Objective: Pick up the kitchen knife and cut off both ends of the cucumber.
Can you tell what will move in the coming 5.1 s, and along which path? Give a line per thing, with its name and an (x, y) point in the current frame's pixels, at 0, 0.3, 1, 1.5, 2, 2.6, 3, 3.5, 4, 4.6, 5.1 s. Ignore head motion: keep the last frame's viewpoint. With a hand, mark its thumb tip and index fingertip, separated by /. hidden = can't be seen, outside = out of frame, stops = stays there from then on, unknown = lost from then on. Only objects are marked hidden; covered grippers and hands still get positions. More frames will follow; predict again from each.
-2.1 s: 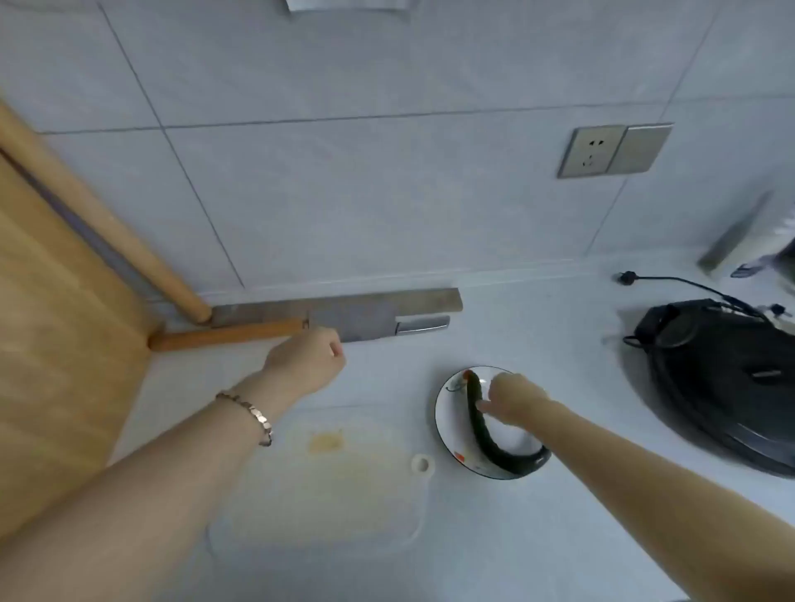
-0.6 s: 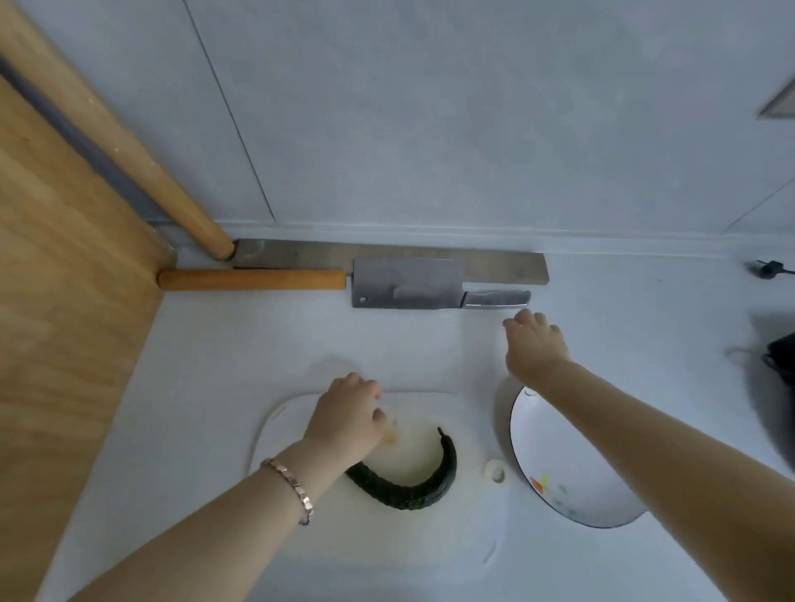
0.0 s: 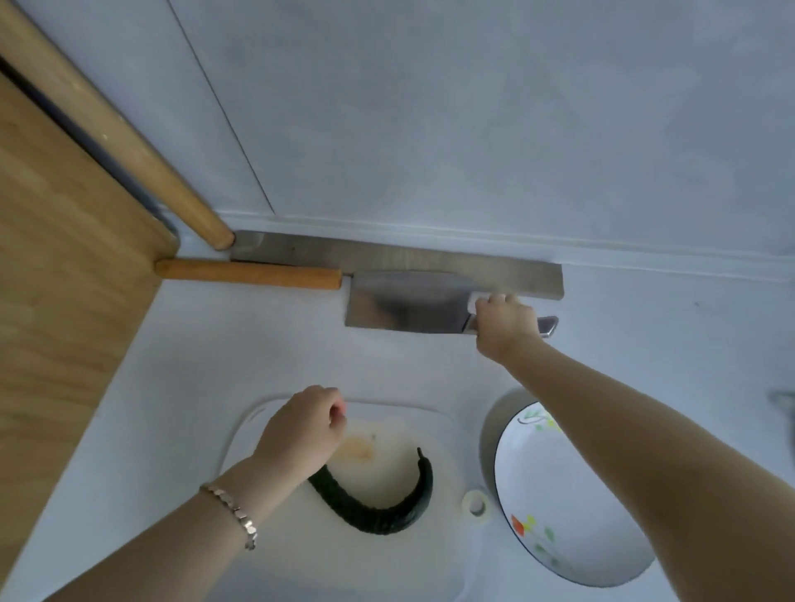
dark green cucumber: (379, 521) (378, 516) (351, 492) (353, 495) (356, 503) (352, 576) (345, 585) (331, 490) (369, 487) (369, 490) (315, 517)
steel cleaver: (430, 305) (442, 354) (384, 535) (366, 536) (405, 505) (451, 491) (428, 486) (463, 506) (403, 504) (391, 493) (478, 483)
cucumber stem end: hidden hidden hidden (386, 489) (386, 489) (346, 425) (299, 439) stops
left hand: (340, 405)/(344, 408) (382, 504)/(373, 476) (301, 554)/(318, 529) (302, 565)/(319, 546) (367, 522)/(345, 501) (345, 444)/(346, 442) (300, 515)/(359, 516) (325, 519)/(319, 493) (347, 486)/(367, 458) (340, 489)/(363, 469) (411, 471)/(406, 454)
right hand: (487, 326)/(483, 307) (498, 401)/(505, 407) (433, 536)/outside (408, 541)/outside (453, 511)/outside (486, 499)/(510, 574) (462, 501)/(488, 574) (501, 518)/(525, 599) (442, 519)/(460, 594) (420, 517)/(435, 578) (511, 500)/(523, 574)

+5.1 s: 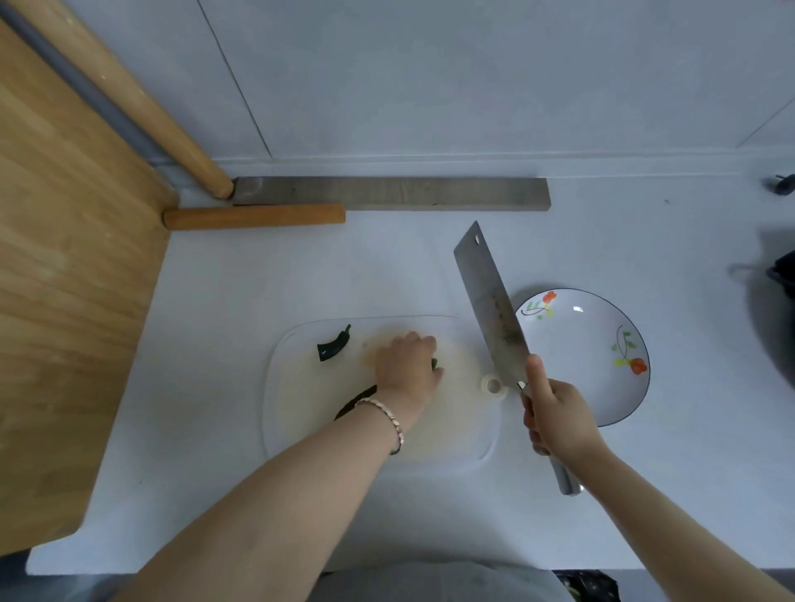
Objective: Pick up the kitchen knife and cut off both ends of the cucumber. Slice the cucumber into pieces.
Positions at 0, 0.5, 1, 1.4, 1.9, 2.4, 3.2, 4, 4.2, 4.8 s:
dark green cucumber: (360, 398) (360, 398) (379, 376) (395, 415) (359, 421) (359, 422) (356, 420) stops
steel cleaver: (501, 329) (464, 344) (485, 353) (484, 359) (458, 365) (440, 372) (443, 368) (439, 371) (432, 375) (438, 375)
left hand: (435, 359)/(428, 349) (342, 361)/(348, 351) (381, 381)/(378, 360) (408, 441)/(410, 404) (428, 390)/(423, 381) (428, 386)/(422, 390) (426, 389)/(424, 382) (424, 387)/(420, 385) (424, 388)/(420, 391) (420, 394)/(417, 392)
right hand: (526, 352)/(540, 405) (491, 369)/(504, 419) (510, 393)/(527, 428) (505, 399)/(523, 436) (486, 386)/(500, 440) (467, 399)/(488, 442) (469, 395)/(486, 442) (467, 396)/(488, 440) (460, 399)/(485, 439) (467, 399)/(488, 445)

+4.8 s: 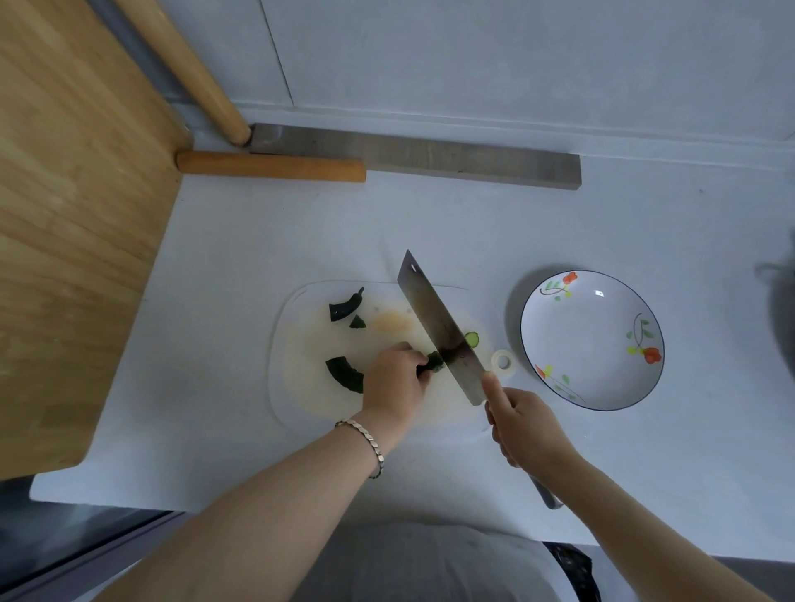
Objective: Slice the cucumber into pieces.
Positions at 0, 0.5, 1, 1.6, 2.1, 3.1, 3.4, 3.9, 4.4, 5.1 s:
dark green cucumber: (358, 382) (355, 382) (355, 383) (353, 382) (353, 381) (354, 379) (353, 378) (353, 378) (418, 354) (418, 354)
steel cleaver: (452, 345) (445, 350) (448, 347) (445, 346) (441, 347) (439, 352) (452, 345) (435, 351) (462, 363) (453, 390)
left hand: (429, 364)/(426, 361) (430, 363)/(424, 364) (427, 368)/(424, 365) (426, 367)/(422, 368) (426, 365)/(422, 365) (425, 371)/(424, 369) (425, 368)/(421, 362) (426, 364)/(421, 366) (457, 333)/(452, 304) (473, 358)/(475, 304)
right hand: (480, 372)/(496, 419) (468, 379)/(488, 419) (476, 374)/(491, 420) (474, 376)/(489, 422) (468, 378)/(487, 419) (465, 378)/(489, 418) (479, 373)/(494, 417) (459, 378)/(482, 418) (481, 389)/(522, 413) (487, 413)/(512, 393)

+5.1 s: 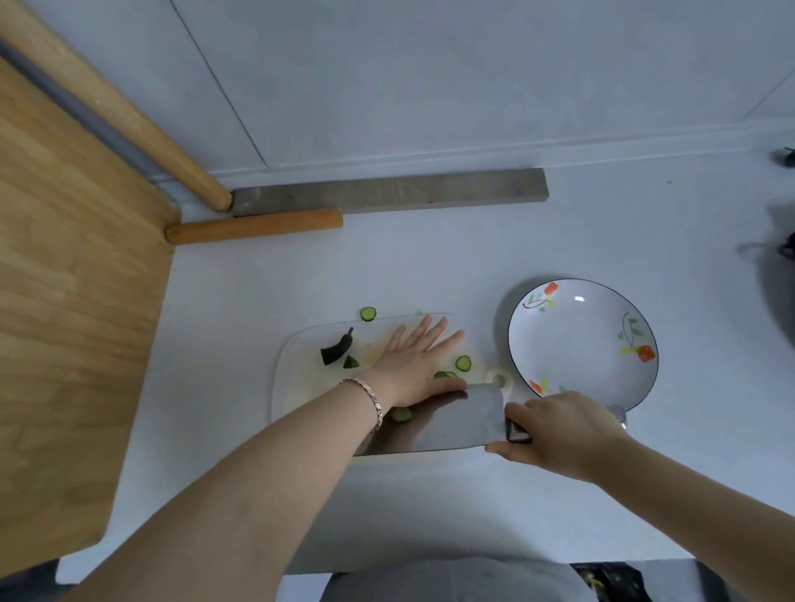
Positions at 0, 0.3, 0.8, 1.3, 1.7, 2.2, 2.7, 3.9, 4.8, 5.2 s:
dark green cucumber: (377, 401) (377, 401) (377, 401) (377, 401) (377, 401) (376, 415) (360, 429) (393, 429) (388, 430) (387, 431)
steel cleaver: (447, 418) (465, 403) (473, 392) (485, 316) (490, 295) (449, 370) (451, 378) (443, 385) (435, 389) (438, 384)
round cucumber slice: (368, 314) (368, 314) (368, 314) (372, 312) (433, 351) hidden hidden hidden hidden hidden
left hand: (464, 382)/(461, 328) (447, 356)/(443, 302) (414, 343)/(418, 299) (374, 318)/(375, 309) (440, 353)/(445, 328) (391, 417)/(386, 397) (380, 415)/(380, 387) (423, 410)/(426, 402) stops
right hand: (481, 437)/(507, 412) (515, 428)/(554, 425) (518, 411)/(558, 414) (525, 350)/(557, 373) (527, 336)/(563, 373) (486, 385)/(510, 431) (477, 392)/(495, 443) (468, 402)/(495, 448) (461, 412)/(491, 450) (466, 410)/(491, 454)

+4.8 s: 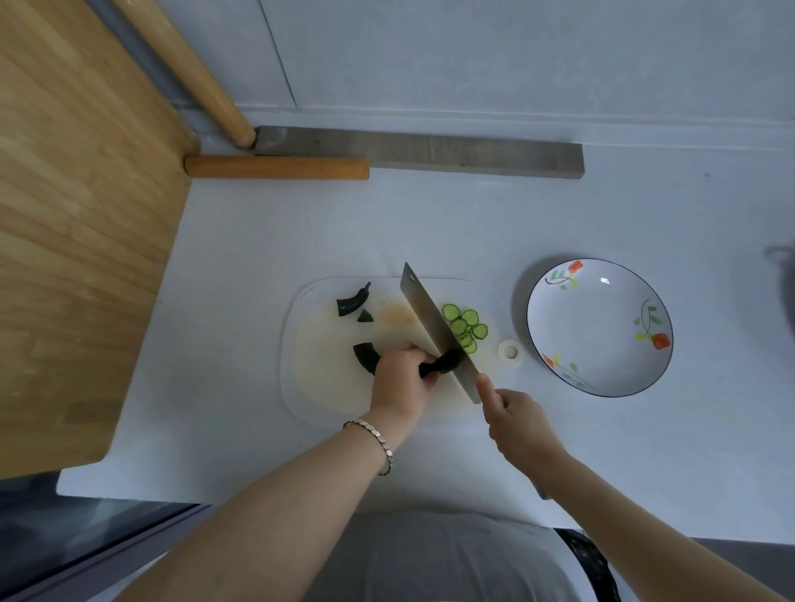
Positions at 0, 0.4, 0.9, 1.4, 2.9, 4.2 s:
left hand: (437, 367)/(437, 360) (434, 367)/(434, 362) (435, 365)/(431, 361) (441, 367)/(434, 365) (422, 362)/(423, 350) (420, 361)/(419, 353)
right hand: (475, 374)/(501, 414) (482, 372)/(501, 417) (481, 371)/(499, 416) (474, 383)/(504, 422) (492, 368)/(510, 412) (473, 371)/(494, 410)

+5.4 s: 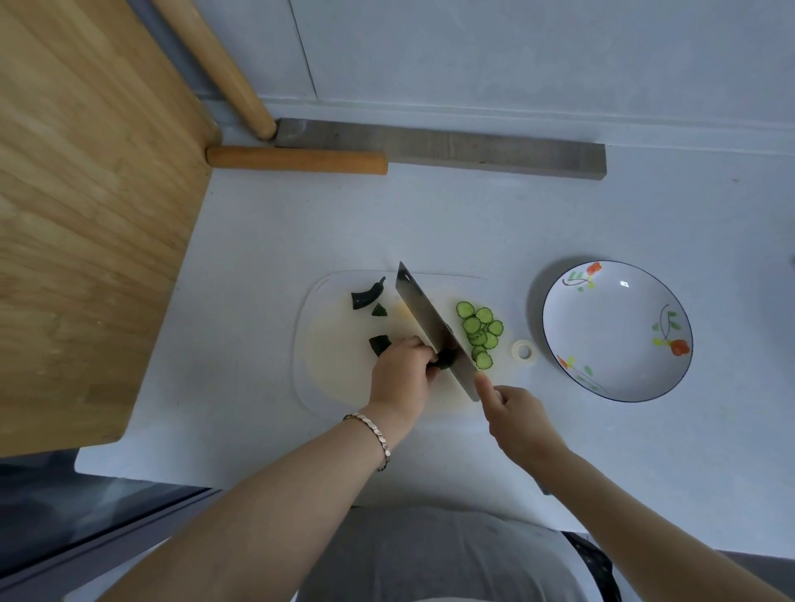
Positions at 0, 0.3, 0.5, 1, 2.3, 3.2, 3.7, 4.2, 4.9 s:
steel cleaver: (450, 348) (473, 337) (480, 353) (489, 360) (526, 333) (483, 332) (471, 347) stops
left hand: (435, 358)/(432, 357) (428, 326)/(426, 320) (470, 325)/(454, 285) (482, 375)/(491, 310) (425, 386)/(416, 363) (419, 360)/(427, 341) (414, 389)/(429, 379) (412, 398)/(426, 386) (415, 372)/(430, 363)
right hand: (474, 373)/(505, 411) (499, 366)/(524, 408) (504, 379)/(542, 400) (518, 414)/(563, 386) (560, 365)/(579, 413) (514, 353)/(530, 405) (500, 367)/(521, 419) (496, 367)/(518, 417) (493, 369)/(512, 415)

